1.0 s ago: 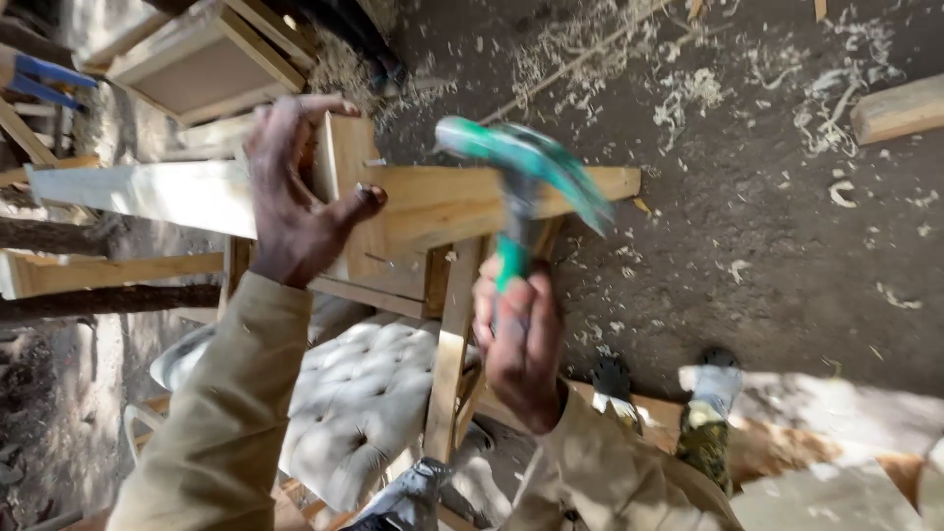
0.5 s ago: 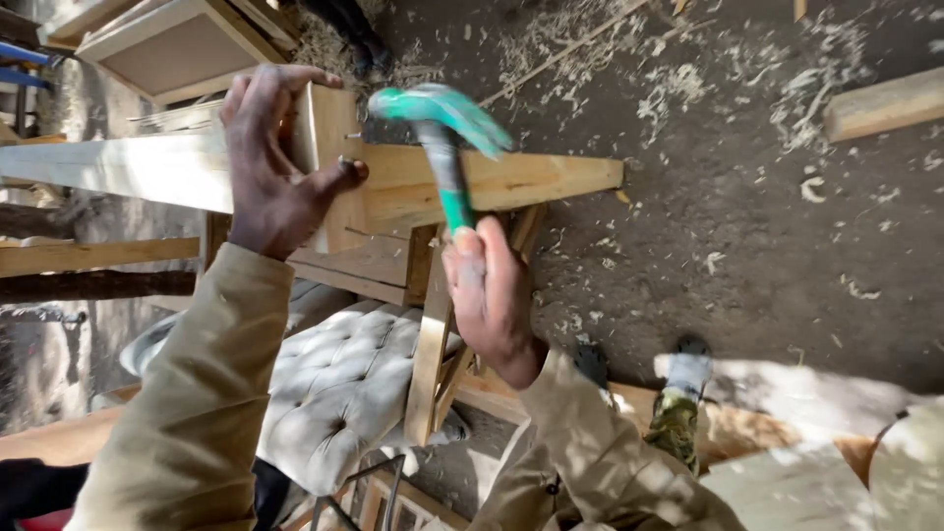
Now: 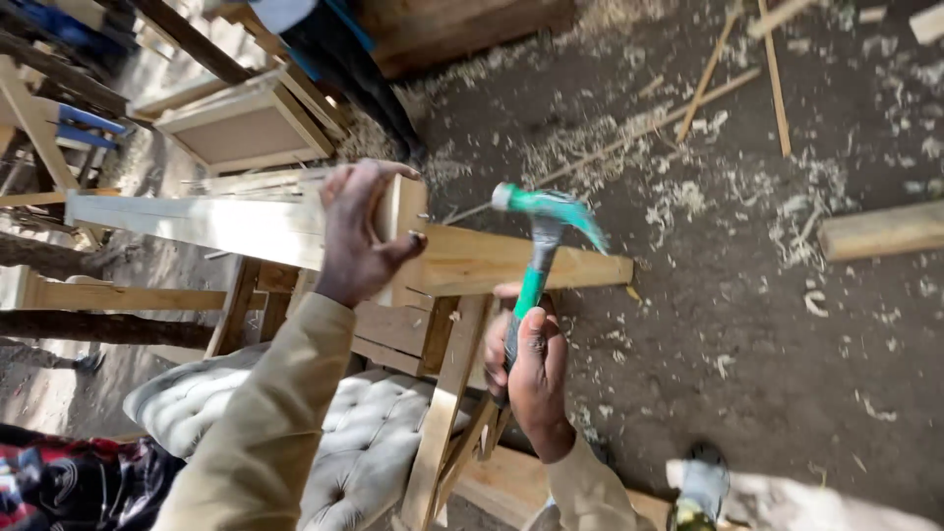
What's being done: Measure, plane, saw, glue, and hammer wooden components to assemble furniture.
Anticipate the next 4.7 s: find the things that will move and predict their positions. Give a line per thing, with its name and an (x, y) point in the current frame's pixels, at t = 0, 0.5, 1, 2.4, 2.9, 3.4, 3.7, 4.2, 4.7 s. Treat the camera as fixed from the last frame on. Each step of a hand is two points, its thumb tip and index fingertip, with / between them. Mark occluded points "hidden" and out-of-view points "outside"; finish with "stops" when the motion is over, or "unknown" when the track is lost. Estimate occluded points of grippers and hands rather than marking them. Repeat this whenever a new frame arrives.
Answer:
green claw hammer: (541, 258) (509, 282) (512, 265) (535, 252) (527, 324) (504, 333) (524, 348) (549, 332) (490, 312)
left hand: (428, 224)/(403, 173) (404, 206)/(405, 177) (391, 181)/(408, 183) (386, 183)/(401, 176) (354, 303)/(356, 287) (435, 285)/(384, 276) stops
right hand: (533, 311)/(500, 293) (514, 330)/(487, 328) (528, 324)/(500, 333) (496, 309)/(476, 328) (536, 376)/(514, 390) (507, 404)/(487, 418) (514, 421)/(487, 418) (506, 402)/(484, 412) (503, 387)/(488, 399)

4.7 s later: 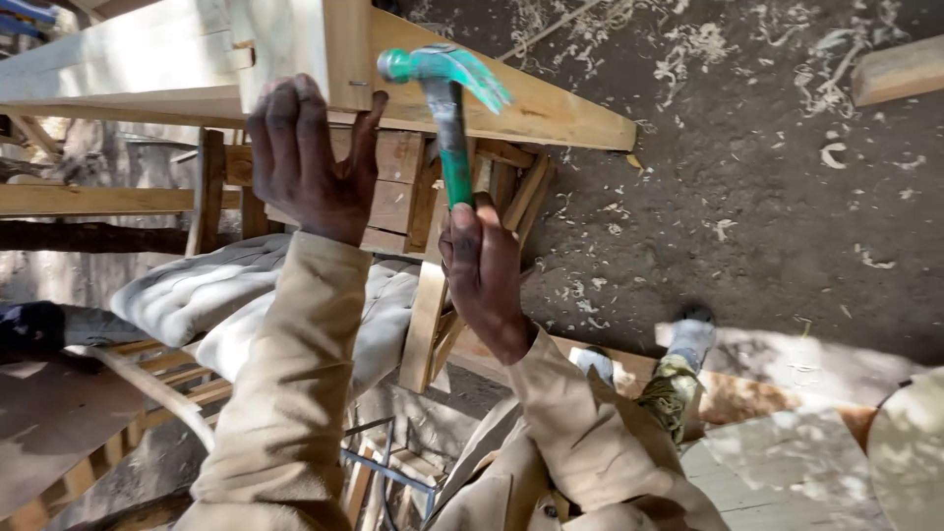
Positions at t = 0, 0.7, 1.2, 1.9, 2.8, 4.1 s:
green claw hammer: (453, 136) (574, 225) (557, 213) (433, 137) outside outside
left hand: (384, 106)/(314, 84) (384, 108)/(311, 89) (394, 118)/(325, 102) (399, 116)/(328, 100) (355, 86)/(293, 69) (242, 5)/(274, 14)
right hand: (472, 225)/(457, 247) (475, 241)/(458, 255) (459, 230)/(448, 237) (446, 218)/(442, 243) (473, 58)/(473, 108) outside

